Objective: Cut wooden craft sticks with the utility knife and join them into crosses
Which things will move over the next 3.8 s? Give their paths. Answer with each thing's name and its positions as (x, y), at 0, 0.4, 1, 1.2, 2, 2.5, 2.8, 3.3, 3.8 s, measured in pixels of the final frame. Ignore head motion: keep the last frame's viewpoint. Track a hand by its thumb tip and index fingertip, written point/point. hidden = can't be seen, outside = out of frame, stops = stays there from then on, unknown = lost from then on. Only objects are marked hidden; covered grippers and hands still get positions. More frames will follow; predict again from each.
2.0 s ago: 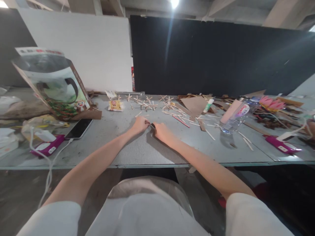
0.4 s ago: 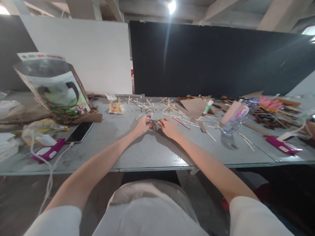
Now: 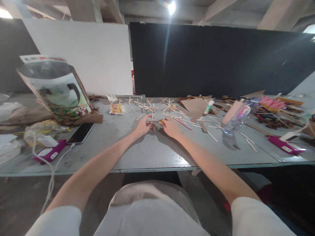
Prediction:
left hand: (157, 123)/(154, 118) (154, 123)/(153, 117) (153, 121)/(152, 115) (152, 121)/(152, 115) (154, 120)/(150, 111) (154, 124)/(152, 112) (152, 125)/(153, 113) (151, 126)/(154, 114) (150, 126)/(151, 113)

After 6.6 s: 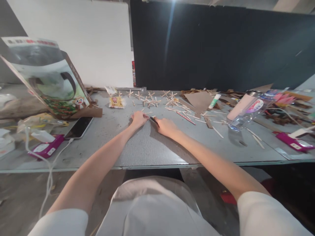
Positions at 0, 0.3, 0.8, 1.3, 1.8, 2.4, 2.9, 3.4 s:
right hand: (156, 125)/(154, 119) (158, 126)/(154, 122) (153, 124)/(153, 124) (154, 127)/(154, 126) stops

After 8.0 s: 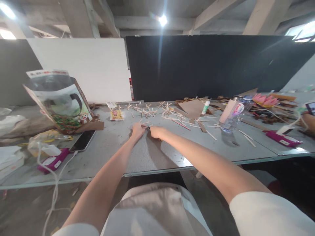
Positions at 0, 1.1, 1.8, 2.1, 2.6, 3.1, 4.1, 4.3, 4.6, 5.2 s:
yellow and black utility knife: (149, 128) hidden (152, 128) (152, 128) (152, 124) (156, 122) (155, 122) (156, 122) (155, 125) (154, 125)
flat wooden craft stick: (146, 126) (145, 126) (147, 125) (148, 125) (145, 119) (145, 117) (149, 125) stops
left hand: (145, 128)/(146, 128) (145, 128)/(146, 128) (146, 128)/(147, 128) (146, 127)/(147, 127) (144, 121)/(145, 121) (147, 121)/(146, 119) (151, 128)/(152, 122) (151, 128)/(152, 122) (151, 130)/(149, 117) (151, 131)/(151, 119)

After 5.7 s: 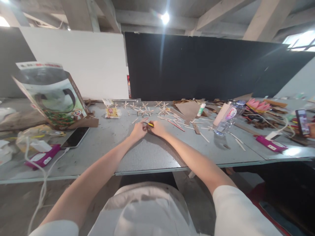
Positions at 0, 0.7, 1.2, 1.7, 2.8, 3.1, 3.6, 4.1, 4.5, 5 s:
yellow and black utility knife: (150, 125) (150, 124) (150, 123) (149, 125) (149, 126) (149, 126) (148, 125) (148, 125) (148, 125) (156, 118)
flat wooden craft stick: (145, 125) (145, 125) (145, 125) hidden (145, 126) (145, 126) (144, 125) (144, 124) (143, 125) (145, 119)
right hand: (147, 126)/(148, 129) (147, 126)/(148, 129) (148, 126)/(148, 129) (147, 127)/(147, 128) (147, 127)/(147, 128) (147, 127)/(147, 128) (146, 127)/(147, 127) (146, 127)/(146, 127) (146, 128)/(146, 128) (154, 121)/(153, 119)

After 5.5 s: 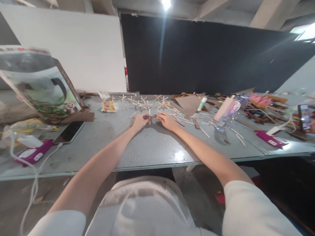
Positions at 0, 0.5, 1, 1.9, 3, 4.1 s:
yellow and black utility knife: (157, 117) (157, 117) (158, 116) (157, 117) (162, 115) (165, 111)
flat wooden craft stick: (150, 114) (150, 113) (151, 113) (151, 114) (145, 109) (152, 109)
left hand: (152, 119)/(151, 119) (153, 120)/(151, 116) (153, 120)/(152, 115) (151, 121)/(152, 112) (149, 113)/(144, 107) (156, 113)/(151, 117)
right hand: (158, 117)/(154, 116) (157, 118)/(154, 117) (158, 118)/(154, 117) (157, 118)/(152, 118) (160, 115)/(157, 113) (164, 112)/(161, 110)

